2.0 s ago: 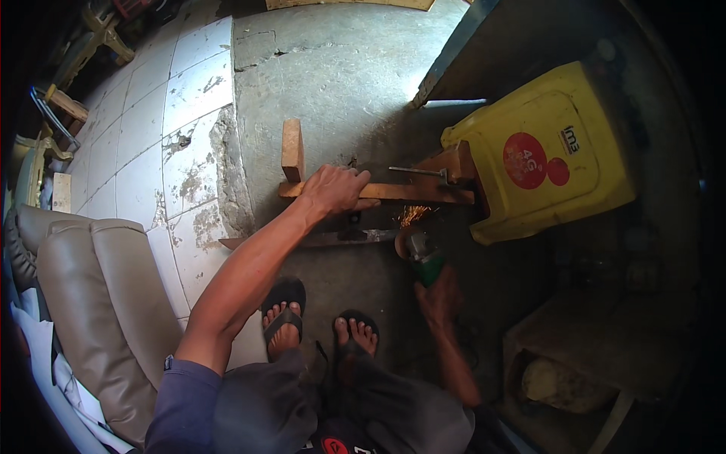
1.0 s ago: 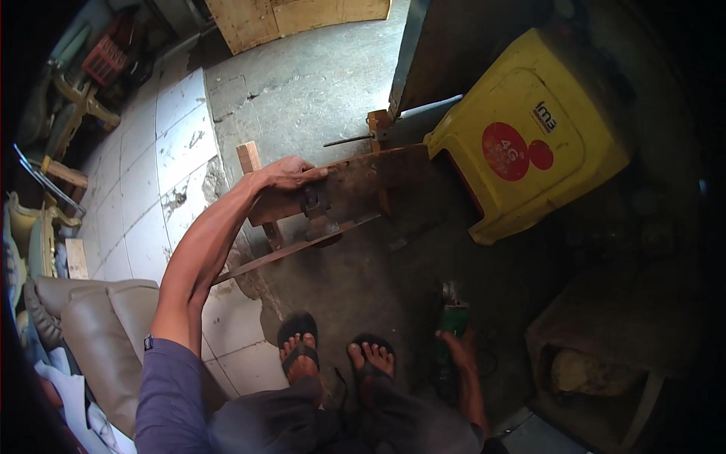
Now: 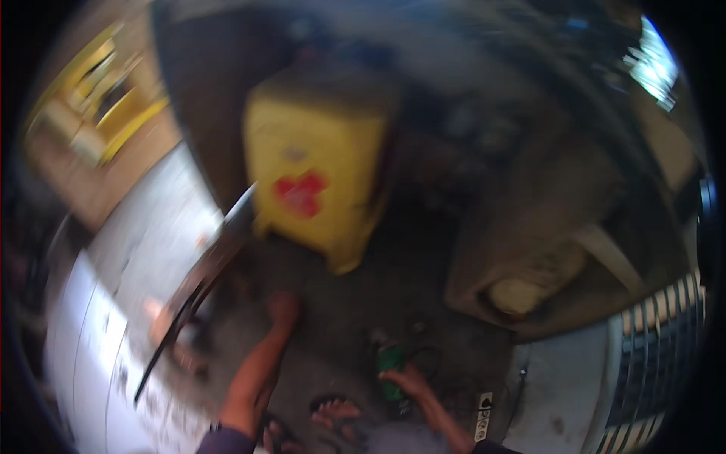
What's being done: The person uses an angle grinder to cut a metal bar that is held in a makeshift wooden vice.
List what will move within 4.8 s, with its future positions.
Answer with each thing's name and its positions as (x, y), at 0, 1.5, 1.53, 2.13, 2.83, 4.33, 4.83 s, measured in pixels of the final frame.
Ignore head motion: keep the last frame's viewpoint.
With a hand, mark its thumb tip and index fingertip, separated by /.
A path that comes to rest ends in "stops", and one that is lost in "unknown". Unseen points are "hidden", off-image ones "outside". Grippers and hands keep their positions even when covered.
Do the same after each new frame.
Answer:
green angle grinder: (391, 363) (393, 387) (393, 388) (401, 377) (398, 380) (371, 344) (371, 357)
left hand: (292, 299)/(289, 297) (497, 367)/(502, 359) (495, 366)/(500, 359) (463, 324)/(460, 320) (441, 319)/(440, 319) (261, 362)/(258, 356) (175, 318)/(183, 341)
right hand: (381, 376)/(385, 369) (387, 384)/(394, 363) (386, 384)/(392, 363) (393, 385)/(392, 376) (390, 389)/(390, 381) (372, 351)/(364, 347) (372, 369)/(368, 362)

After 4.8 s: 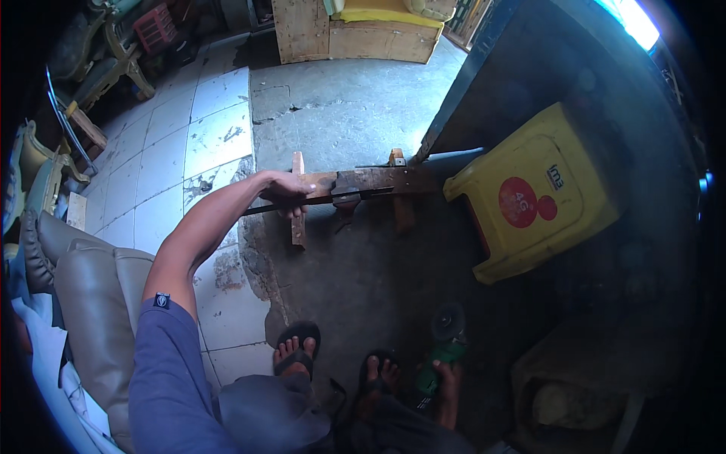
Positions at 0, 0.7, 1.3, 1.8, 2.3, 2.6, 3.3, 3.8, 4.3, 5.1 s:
green angle grinder: (442, 354) (444, 353) (459, 354) (448, 365) (414, 353) (406, 350) (454, 369) (460, 361) (478, 336) (514, 354)
flat metal bar: (306, 202) (309, 206) (322, 247) (315, 283) (320, 306) (322, 306) (319, 292) (314, 223) (303, 217) (303, 217)
wooden vice with clamps: (358, 184) (358, 185) (373, 205) (379, 230) (382, 265) (382, 266) (382, 242) (369, 194) stops
left hand: (316, 186)/(302, 210) (325, 200)/(310, 214) (337, 238)/(321, 247) (339, 276)/(327, 280) (343, 297)/(333, 302) (343, 298)/(334, 303) (341, 283)/(331, 291) (339, 223)/(324, 234) (399, 331)/(411, 309) (395, 379)/(429, 373)
right hand: (436, 363)/(434, 355) (438, 362)/(434, 355) (450, 366)/(447, 357) (437, 376)/(440, 367) (401, 371)/(410, 356) (395, 369)/(403, 354) (444, 378)/(437, 370) (451, 365)/(441, 352) (463, 342)/(448, 329) (465, 339)/(451, 326)

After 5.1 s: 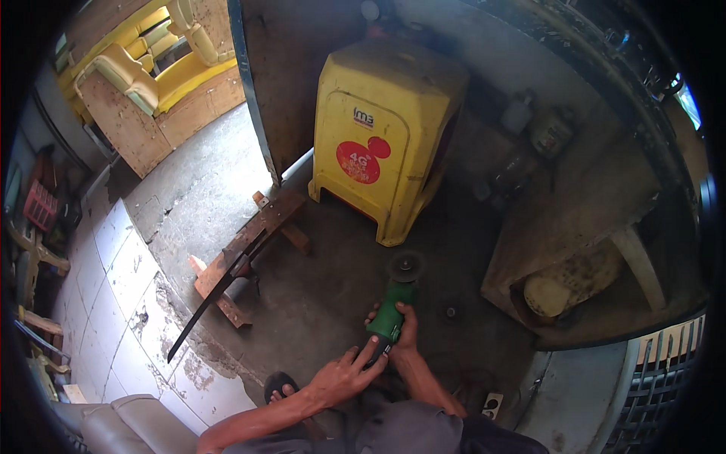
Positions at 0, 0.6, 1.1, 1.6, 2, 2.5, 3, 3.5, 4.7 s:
green angle grinder: (396, 303) (366, 309) (414, 289) (421, 286) (422, 286) (417, 294) stops
flat metal bar: (214, 293) (214, 293) (211, 299) (215, 296) (240, 318) (241, 320) (238, 319) (252, 315) (230, 338)
wooden vice with clamps: (247, 244) (247, 244) (247, 244) (247, 244) (251, 260) (244, 250) stops
left hand: (362, 377)/(384, 355) (373, 362)/(357, 351) (215, 299)/(197, 280) (214, 301)/(214, 302) (240, 318)/(240, 320) (243, 319)/(242, 322) (242, 318)/(241, 321) (248, 317)/(249, 324) (239, 317)/(233, 335)
right hand: (400, 304)/(381, 302) (373, 312)/(372, 309) (410, 295)/(421, 285) (416, 297)/(432, 285) (419, 298)/(437, 289) (285, 282)/(279, 303) (281, 277)/(275, 286) (282, 308)/(281, 295) (288, 304)/(276, 289)

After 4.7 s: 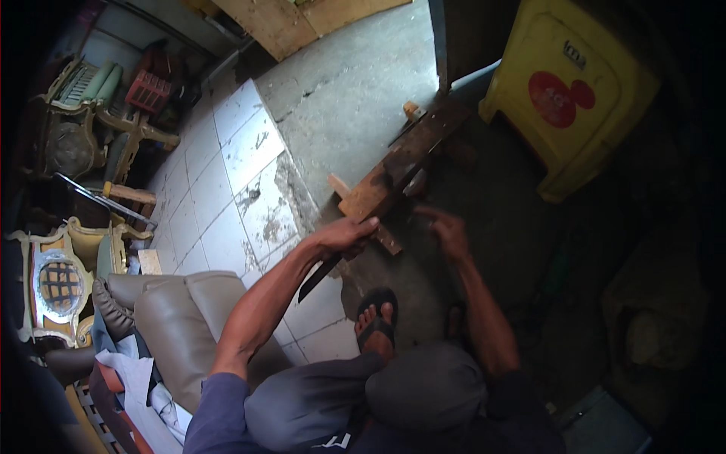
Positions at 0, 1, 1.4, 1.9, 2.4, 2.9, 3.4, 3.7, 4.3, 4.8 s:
flat metal bar: (354, 236) (378, 206) (511, 78) (525, 146) (523, 107) (388, 33) (149, 146) (191, 39) outside hidden
left hand: (379, 219)/(364, 236) (384, 191)/(381, 218) (444, 126)/(428, 140) (461, 177)/(460, 167) (461, 177)/(450, 144) (351, 84)/(338, 83) (135, 177)/(138, 195) (163, 153)/(164, 175) outside unknown
right hand: (434, 222)/(426, 202) (476, 241)/(477, 219) unknown

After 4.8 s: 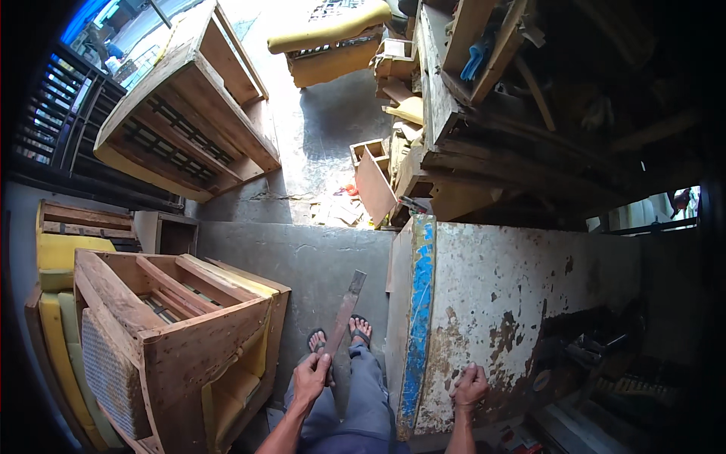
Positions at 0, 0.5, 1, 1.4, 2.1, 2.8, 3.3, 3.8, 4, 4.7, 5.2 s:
flat metal bar: (338, 330) (326, 247) (333, 231) (335, 229) (334, 236) (337, 229) (351, 240) (351, 272) (347, 273) (343, 266) (331, 264)
teal pencil: hidden hidden (415, 206) (416, 210) (435, 204) (456, 197) (473, 232) (460, 255) (438, 199) hidden hidden
left hand: (327, 355)/(330, 368) (320, 260)/(320, 280) (321, 242)/(317, 262) (322, 242)/(316, 259) (320, 247)/(312, 265) (320, 242)/(312, 262) (331, 255)/(322, 275) (332, 295)/(325, 315) (330, 298)/(326, 318) (323, 288)/(316, 307) (312, 285)/(305, 300)
right hand: (475, 364)/(465, 373) (450, 215)/(451, 206) (423, 214)/(425, 210) (427, 216)/(429, 220) (420, 222)/(423, 220) (470, 191)/(465, 191) (489, 230)/(483, 222) (473, 243)/(472, 236) (448, 196)/(450, 195) (417, 221)/(426, 217) (415, 221)/(436, 217)

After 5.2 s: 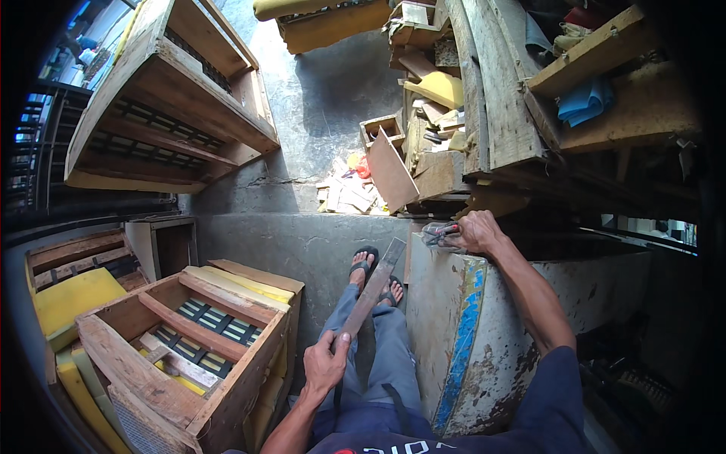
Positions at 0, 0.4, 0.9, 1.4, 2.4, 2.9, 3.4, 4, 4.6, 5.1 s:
flat metal bar: (363, 306) (365, 308) (367, 304) (381, 301) (389, 300) (386, 317) (402, 424) outside outside (437, 444)
small dark marking tool: hidden hidden hidden hidden (450, 218) (495, 245) outside outside outside (487, 441)
left hand: (347, 335)/(339, 347) (349, 336)/(341, 346) (352, 336)/(344, 347) (364, 336)/(355, 345) (372, 333)/(363, 343) (364, 353)/(356, 362) (372, 442)/(362, 437) outside outside outside
right hand: (448, 243)/(470, 236) (449, 237)/(472, 233) (457, 237)/(456, 227) (465, 240)/(466, 231) (463, 233)/(460, 230) (506, 258)/(507, 253) outside/(394, 453) outside outside (486, 443)/(485, 436)

